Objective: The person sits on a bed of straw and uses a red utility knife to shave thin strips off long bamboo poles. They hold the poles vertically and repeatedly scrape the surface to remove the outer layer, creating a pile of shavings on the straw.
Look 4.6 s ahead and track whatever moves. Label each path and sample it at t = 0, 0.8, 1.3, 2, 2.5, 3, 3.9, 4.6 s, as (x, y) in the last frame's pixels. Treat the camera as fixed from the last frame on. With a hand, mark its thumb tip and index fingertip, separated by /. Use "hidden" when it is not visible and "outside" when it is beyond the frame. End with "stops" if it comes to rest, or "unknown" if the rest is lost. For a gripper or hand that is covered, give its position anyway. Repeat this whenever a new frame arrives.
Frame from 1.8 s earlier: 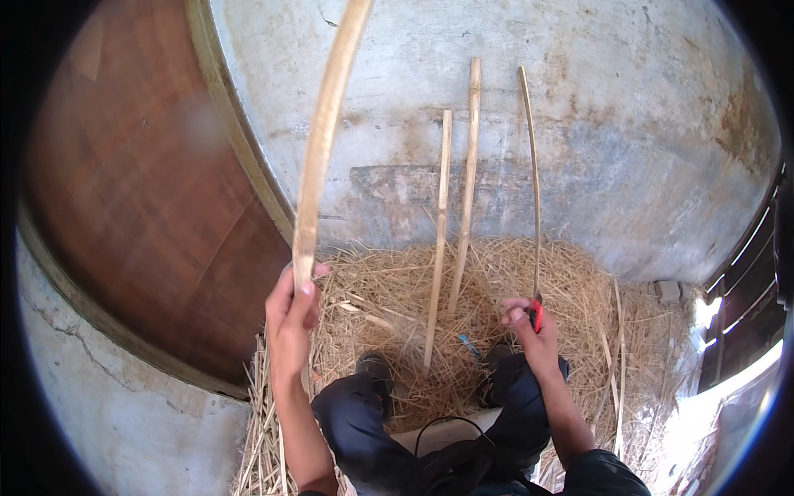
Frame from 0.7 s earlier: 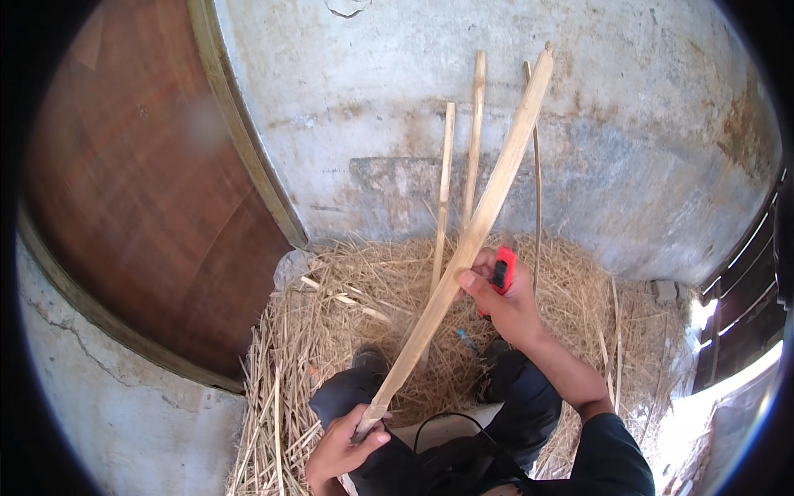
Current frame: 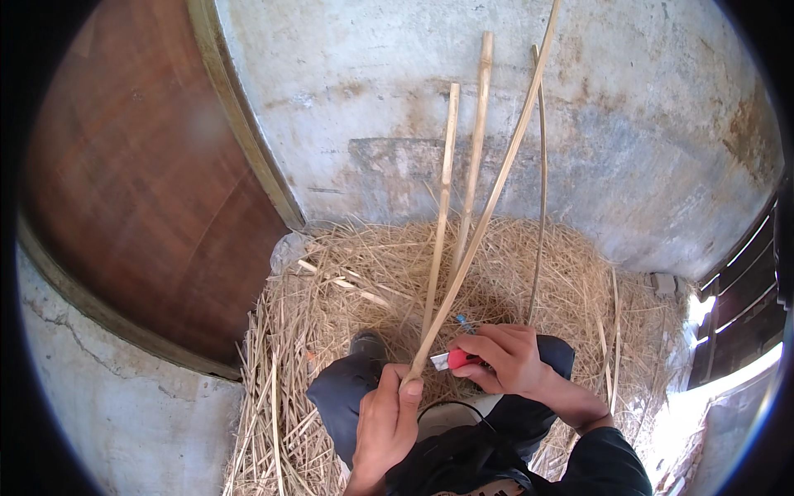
long flat bamboo strip: (486, 217) (481, 218) (482, 222) (479, 234) (487, 256) (456, 240) (475, 225) (470, 236)
red utility knife: (462, 360) (442, 369) (445, 367) (442, 365) (485, 304) (483, 321) (442, 371) (442, 365)
left hand: (415, 379)/(414, 377) (421, 384)/(411, 379) (423, 387)/(411, 380) (418, 393)/(410, 389) (417, 405)/(411, 407) (400, 399)/(403, 404) (421, 394)/(411, 390) (416, 398)/(407, 395)
right hand: (450, 372)/(456, 341) (436, 380)/(443, 352) (439, 377)/(448, 350) (439, 373)/(448, 349) (475, 315)/(483, 298) (474, 326)/(480, 310) (435, 381)/(444, 357) (441, 367)/(451, 345)

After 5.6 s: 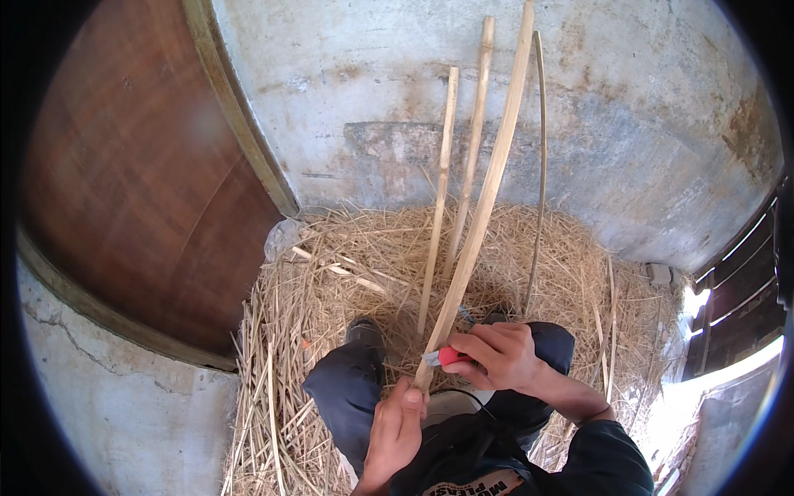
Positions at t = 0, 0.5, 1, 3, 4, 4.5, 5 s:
long flat bamboo strip: (484, 211) (482, 211) (476, 220) (479, 213) (478, 217) (492, 233) (447, 225)
red utility knife: (450, 356) (451, 352) (452, 345) (447, 364) (453, 345) (507, 271) (536, 246)
left hand: (411, 386)/(422, 400) (415, 385)/(422, 399) (414, 390)/(420, 402) (416, 385)/(416, 387) (417, 385)/(411, 384) (421, 399)/(417, 400) (390, 400)/(397, 409)
right hand: (442, 368)/(451, 338) (442, 362)/(453, 336) (445, 356)/(456, 329) (441, 376)/(449, 350) (447, 356)/(458, 332) (495, 288)/(501, 274) (524, 246)/(528, 236)

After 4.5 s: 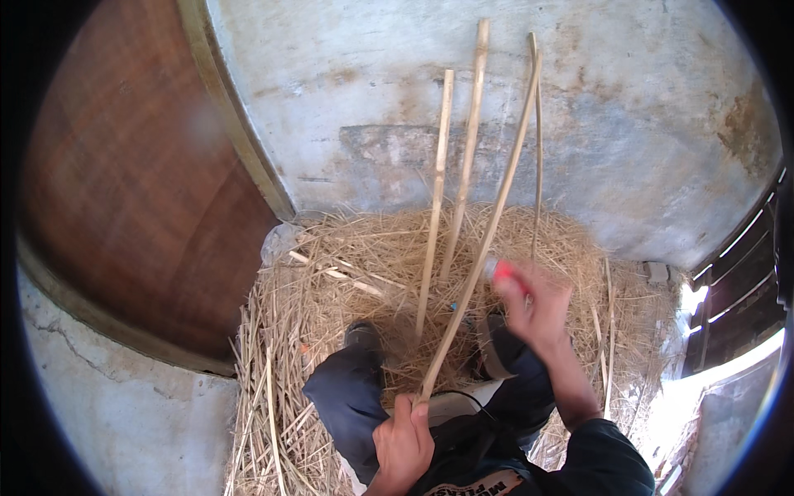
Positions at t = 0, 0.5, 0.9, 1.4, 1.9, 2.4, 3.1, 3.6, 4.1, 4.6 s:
long flat bamboo strip: (490, 236) (444, 228) (468, 218) (491, 215) (485, 200) (490, 202) (474, 251) (478, 208) (483, 208) (477, 220)
red utility knife: (505, 273) (534, 248) (496, 278) (510, 273) (474, 341) (474, 338) (545, 247) (474, 340) (467, 337) (464, 341)
left hand: (421, 402)/(417, 403) (390, 404)/(397, 412) (405, 384)/(424, 399) (426, 387)/(431, 396) (422, 375)/(430, 385) (435, 380)/(430, 377) (422, 412)/(422, 415) (421, 384)/(423, 406) (434, 388)/(416, 378) (431, 393)/(412, 384)
right hand: (493, 290)/(499, 276) (522, 248)/(525, 238) (470, 287)/(466, 267) (474, 284)/(470, 273) (460, 354)/(470, 325) (460, 350)/(473, 325) (538, 252)/(542, 242) (458, 355)/(471, 325) stops

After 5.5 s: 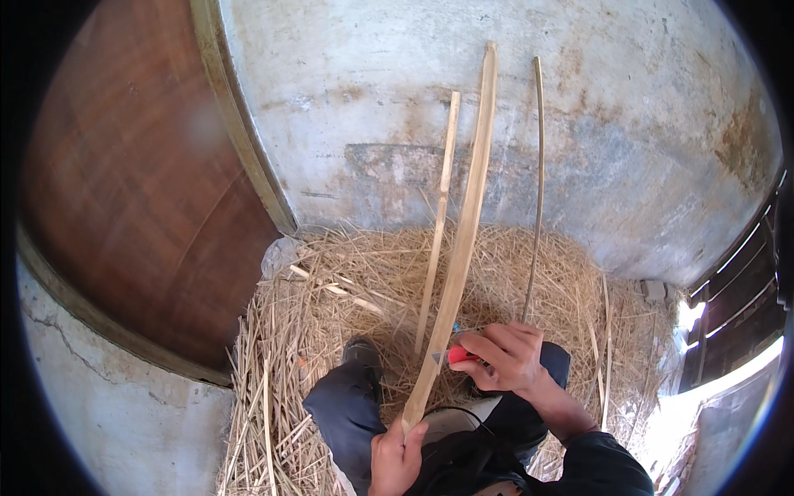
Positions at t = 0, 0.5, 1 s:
long flat bamboo strip: (462, 250) (471, 243) (506, 244)
red utility knife: (459, 355) (468, 348) (487, 356)
left hand: (423, 422)/(421, 423) (427, 421)/(426, 428) (435, 424)/(438, 412)

